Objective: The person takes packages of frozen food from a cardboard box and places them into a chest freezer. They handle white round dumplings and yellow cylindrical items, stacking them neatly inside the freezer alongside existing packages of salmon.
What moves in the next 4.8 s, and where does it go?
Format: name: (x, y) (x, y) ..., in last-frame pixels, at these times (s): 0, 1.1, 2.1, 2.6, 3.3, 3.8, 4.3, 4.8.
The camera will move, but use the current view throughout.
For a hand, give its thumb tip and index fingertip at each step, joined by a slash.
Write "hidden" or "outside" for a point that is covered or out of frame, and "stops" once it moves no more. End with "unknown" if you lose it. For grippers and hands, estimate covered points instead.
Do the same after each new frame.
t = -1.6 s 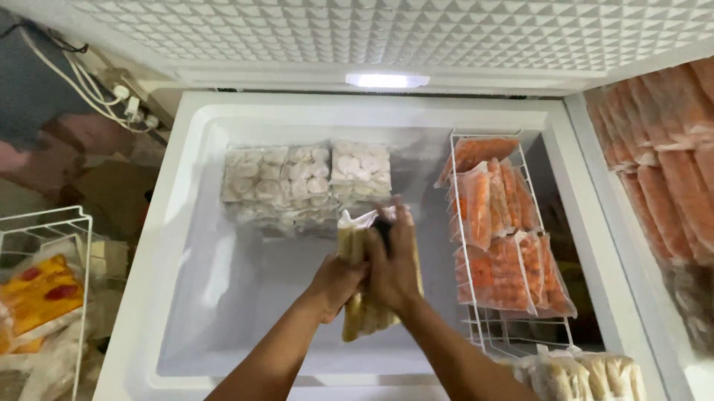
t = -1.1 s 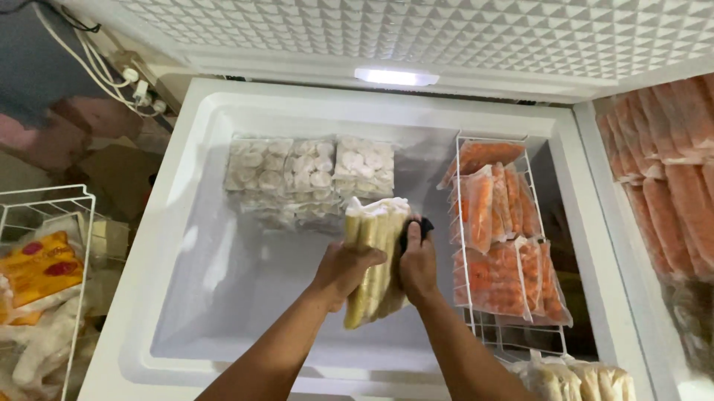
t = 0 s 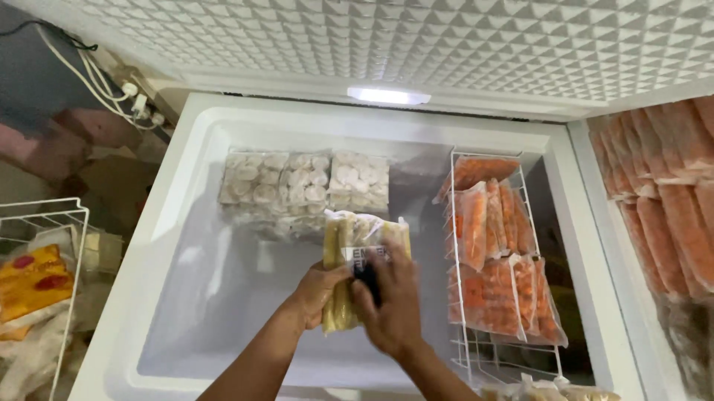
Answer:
labeled pack of yellow empek-empek rolls: (364, 270) (372, 286) (345, 283) (362, 290) (402, 265) (411, 255) hidden hidden
small black cloth: (367, 278) hidden (313, 335) hidden hidden hidden hidden hidden
left hand: (352, 269)/(358, 262) (345, 271)/(363, 278) (329, 283)/(324, 304) (353, 303)/(342, 299) (395, 284)/(385, 270) (396, 281)/(394, 275) (390, 288)/(389, 285) (389, 295)/(388, 293)
right hand: (369, 280)/(379, 247) (415, 262)/(378, 267) (363, 295)/(358, 300) (376, 310)/(374, 313) (411, 285)/(409, 283) (417, 270)/(415, 267) (412, 266)/(404, 263) (414, 265)/(403, 265)

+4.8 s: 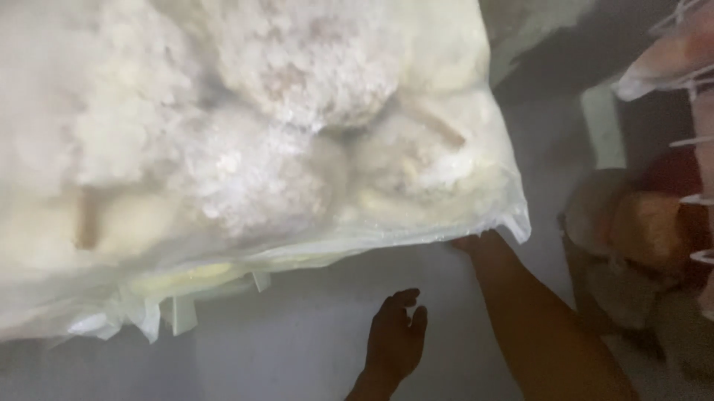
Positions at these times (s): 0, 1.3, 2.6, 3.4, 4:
left hand: (422, 305)/(415, 290) (358, 353)/(356, 318) unknown
right hand: (466, 189)/(443, 192) (355, 320)/(324, 332) unknown

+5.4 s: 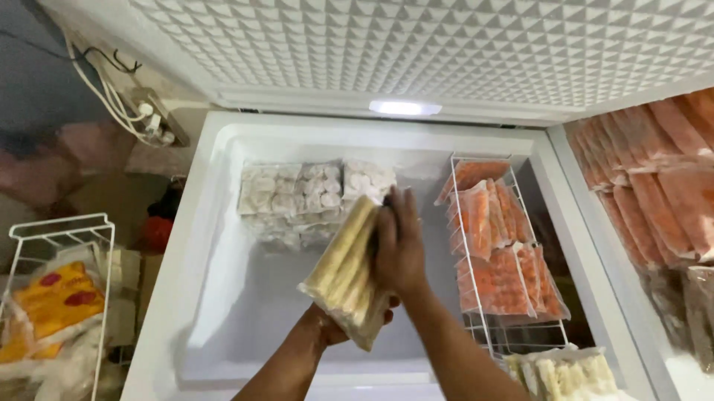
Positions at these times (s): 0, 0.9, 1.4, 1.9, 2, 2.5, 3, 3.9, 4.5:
labeled pack of yellow empek-empek rolls: (350, 273) (413, 258) (412, 260) (402, 242) (393, 247) (356, 254) (351, 260) (385, 259) (397, 263)
small black cloth: (387, 209) (444, 234) (427, 246) (458, 251) (443, 251) (409, 209) (408, 209) (420, 214) (437, 227)
left hand: (352, 260)/(372, 226) (384, 228)/(425, 225) (410, 250)/(414, 246) (377, 228)/(375, 233) (373, 225)/(361, 220) (349, 204)/(381, 217) (331, 199)/(377, 213) (399, 269)/(404, 249) (414, 277)/(416, 257)
right hand: (382, 222)/(389, 196) (454, 217)/(430, 217) (441, 238)/(454, 222) (452, 233)/(413, 234) (435, 237)/(399, 236) (395, 212)/(404, 195) (400, 200)/(397, 233) (422, 208)/(428, 189) (428, 226)/(420, 219)

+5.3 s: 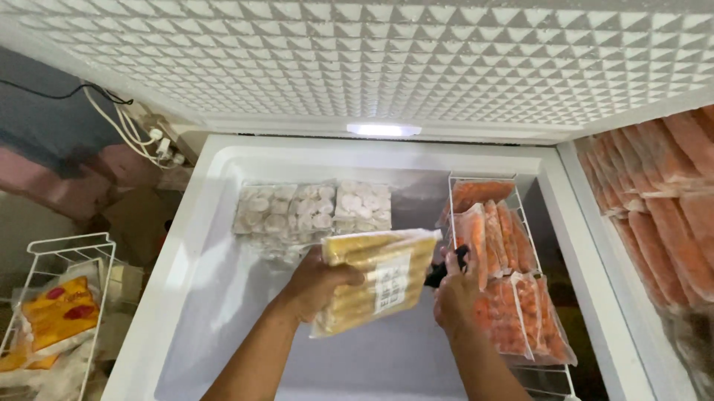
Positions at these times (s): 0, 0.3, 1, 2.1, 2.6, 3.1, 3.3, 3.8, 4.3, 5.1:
labeled pack of yellow empek-empek rolls: (374, 281) (388, 250) (373, 307) (401, 276) (398, 276) hidden hidden hidden (407, 260) (407, 260)
left hand: (363, 279)/(370, 256) (357, 242)/(369, 236) (347, 275)/(350, 269) (397, 292)/(392, 279) (417, 283)/(415, 269) (406, 287)/(406, 286) (407, 287)/(406, 293) (403, 292)/(402, 291) (374, 311)/(371, 312) (382, 326)/(379, 332)
right hand: (447, 249)/(433, 244) (438, 260)/(390, 249) (398, 295)/(381, 297) (414, 279)/(410, 274) (410, 275)/(405, 273) (401, 294)/(398, 297) (404, 309)/(404, 312) (396, 314)/(402, 317) (377, 325)/(376, 330) (398, 310)/(394, 326)

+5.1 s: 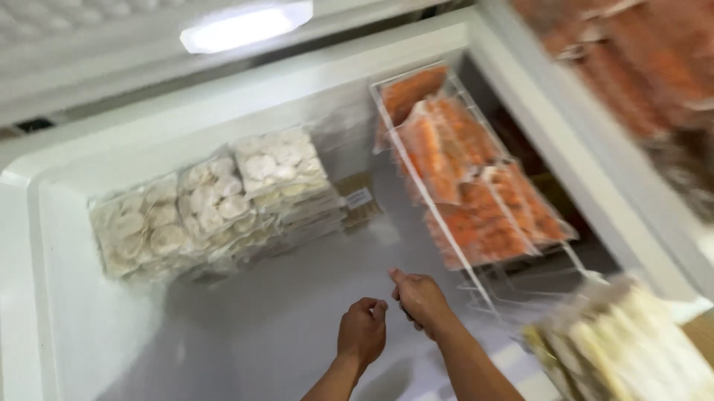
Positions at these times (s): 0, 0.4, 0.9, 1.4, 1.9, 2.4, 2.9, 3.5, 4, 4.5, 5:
labeled pack of yellow empek-empek rolls: (636, 351) (636, 351) (594, 342) (629, 350) (583, 328) (333, 335) (222, 357) (287, 298) (310, 262) (381, 261) (382, 275)
small black cloth: hidden (673, 345) outside outside outside (394, 341) outside (309, 258) (364, 242) (420, 224) (478, 204)
left hand: (381, 304)/(380, 311) (556, 349)/(535, 352) outside/(602, 370) outside/(653, 365) outside/(621, 356) outside/(293, 367) (164, 338)/(203, 285) (202, 291)/(238, 262) (266, 237)/(307, 214) (331, 222)/(296, 227) (390, 286)/(390, 264)
right hand: (392, 276)/(397, 299) (640, 342)/(650, 310) (695, 368)/(707, 349) outside/(712, 373) outside (368, 327)/(344, 328) outside/(116, 378) (268, 261)/(288, 253) (349, 246)/(344, 241) (414, 252)/(379, 230) (448, 200)/(440, 197)

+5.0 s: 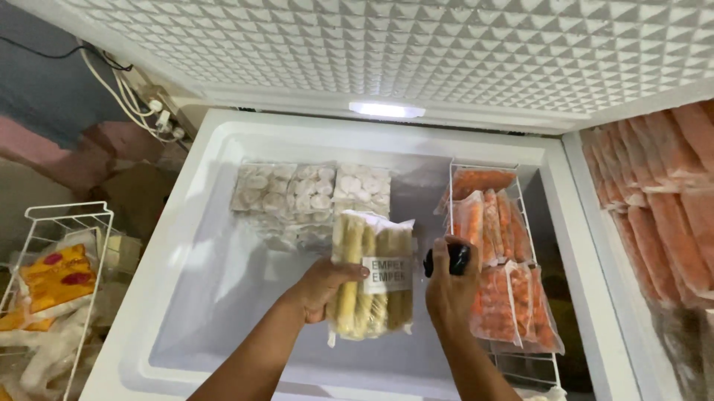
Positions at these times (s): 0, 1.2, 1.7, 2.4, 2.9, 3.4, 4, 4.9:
labeled pack of yellow empek-empek rolls: (371, 275) (363, 292) (387, 253) (371, 249) (378, 258) (393, 255) (382, 256) (362, 267)
small black cloth: (448, 258) (372, 262) (393, 282) (420, 308) (400, 267) (424, 252) (405, 256) (368, 264)
left hand: (367, 269)/(377, 264) (384, 287)/(374, 267) (399, 270)/(383, 243) (360, 249)/(366, 247) (378, 264)/(381, 251) (392, 270)/(383, 249) (363, 239)/(344, 222) (362, 250)/(364, 247)
right hand: (429, 244)/(430, 244) (389, 254)/(381, 243) (412, 241)/(381, 242) (403, 241)/(391, 251) (396, 249)/(396, 219) (424, 236)/(425, 225) (409, 251)/(390, 241) (378, 248)/(381, 223)

